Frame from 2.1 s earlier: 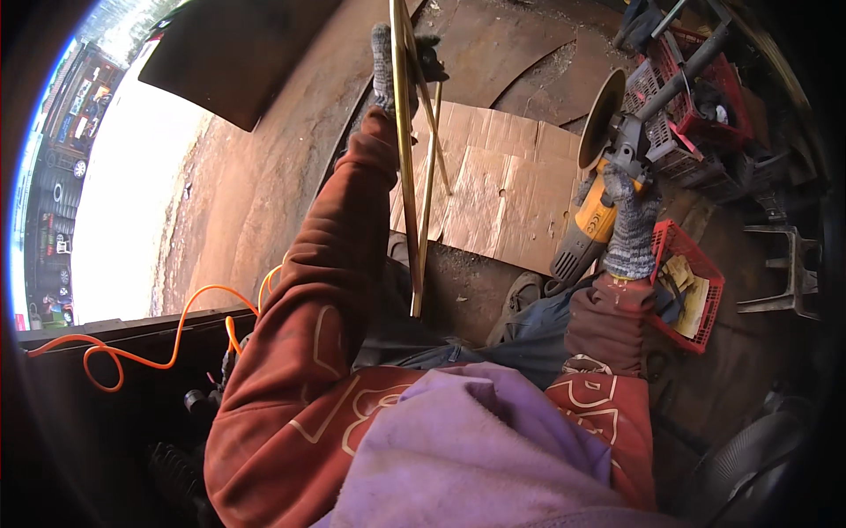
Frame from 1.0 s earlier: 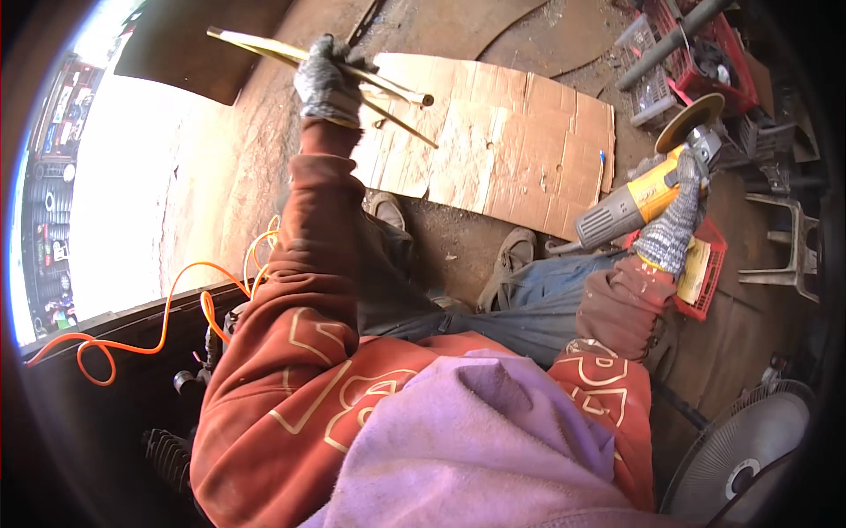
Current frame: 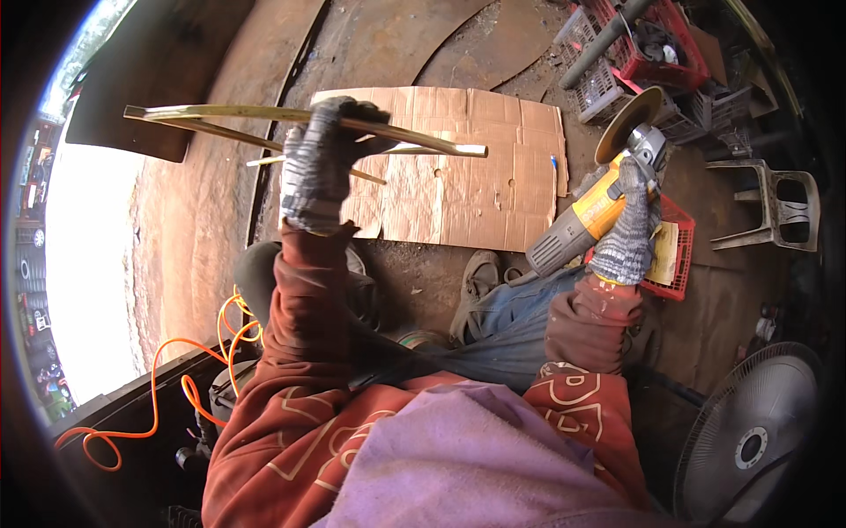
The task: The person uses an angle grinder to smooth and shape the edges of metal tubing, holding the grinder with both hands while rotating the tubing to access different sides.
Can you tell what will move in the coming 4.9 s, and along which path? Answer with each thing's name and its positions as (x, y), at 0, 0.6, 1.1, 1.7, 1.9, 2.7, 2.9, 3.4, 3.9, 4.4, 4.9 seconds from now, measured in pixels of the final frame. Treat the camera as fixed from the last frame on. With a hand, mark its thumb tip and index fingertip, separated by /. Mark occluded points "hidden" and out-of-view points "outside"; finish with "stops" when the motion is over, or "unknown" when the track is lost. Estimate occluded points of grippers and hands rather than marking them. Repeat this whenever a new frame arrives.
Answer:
brass-colored metal tube frame: (291, 124) (266, 69) (423, 98) (463, 129) (431, 113) (322, 41) (351, 58) (346, 46) (329, 62) (357, 93) (360, 97)
yellow angle grinder: (605, 198) (580, 180) (577, 181) (593, 185) (597, 185) (620, 185) (612, 175) (576, 77) (474, 54) (440, 49) (447, 39)
left hand: (330, 100)/(353, 105) (341, 2)/(351, 1) (486, 52)/(483, 48) (520, 201)/(459, 101) (471, 78)/(438, 55) (435, 8)/(430, 22) (429, 18)/(433, 22) (431, 6)/(445, 26) (421, 3)/(435, 13) (472, 38)/(482, 42) (472, 46)/(481, 45)
right hand: (626, 167)/(625, 156) (588, 150)/(605, 144) (591, 152)/(601, 145) (606, 154)/(620, 147) (611, 159)/(621, 153) (647, 171)/(642, 152) (626, 167)/(648, 141) (546, 144)/(601, 76) (456, 139)/(512, 33) (423, 131)/(475, 17) (436, 121)/outside

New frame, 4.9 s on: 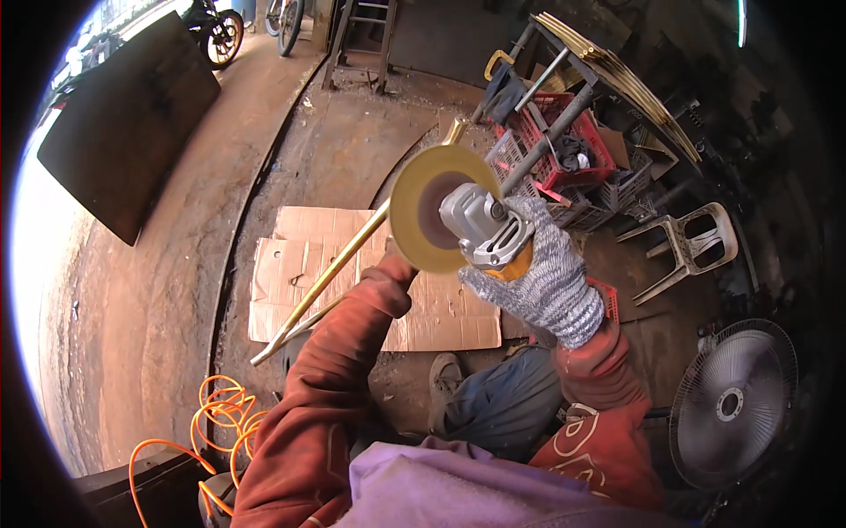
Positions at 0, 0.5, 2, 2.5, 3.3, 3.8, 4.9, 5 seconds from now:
brass-colored metal tube frame: (364, 238) (363, 238) (393, 196) (398, 189) (396, 196) (404, 192) (400, 186) (399, 186)
yellow angle grinder: (476, 227) (477, 227) (465, 206) (474, 186) (470, 196) (484, 205) (493, 195) (499, 181)
left hand: (455, 202)/(458, 199) (455, 198)/(458, 192) (424, 179)/(430, 168) (442, 184)/(439, 175) (448, 210)/(448, 202) stops
right hand: (467, 280)/(500, 201) (468, 280)/(500, 203) (467, 255)/(486, 188) (476, 231)/(499, 164) (470, 240)/(489, 173) (481, 243)/(506, 183) (488, 231)/(515, 178) (490, 220)/(523, 164)

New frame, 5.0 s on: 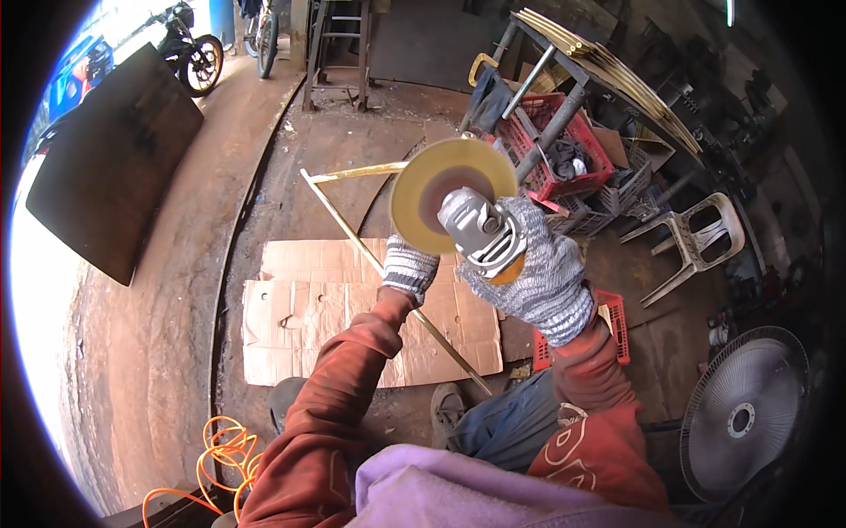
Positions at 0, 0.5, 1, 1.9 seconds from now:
yellow angle grinder: (476, 224) (471, 232) (460, 236) (473, 231)
left hand: (435, 242)/(434, 235) (439, 244)/(430, 220) (430, 237)/(428, 216) (436, 245)/(432, 222)
right hand: (469, 270)/(503, 204) (464, 276)/(496, 211) (456, 275)/(487, 210) (460, 275)/(497, 216)

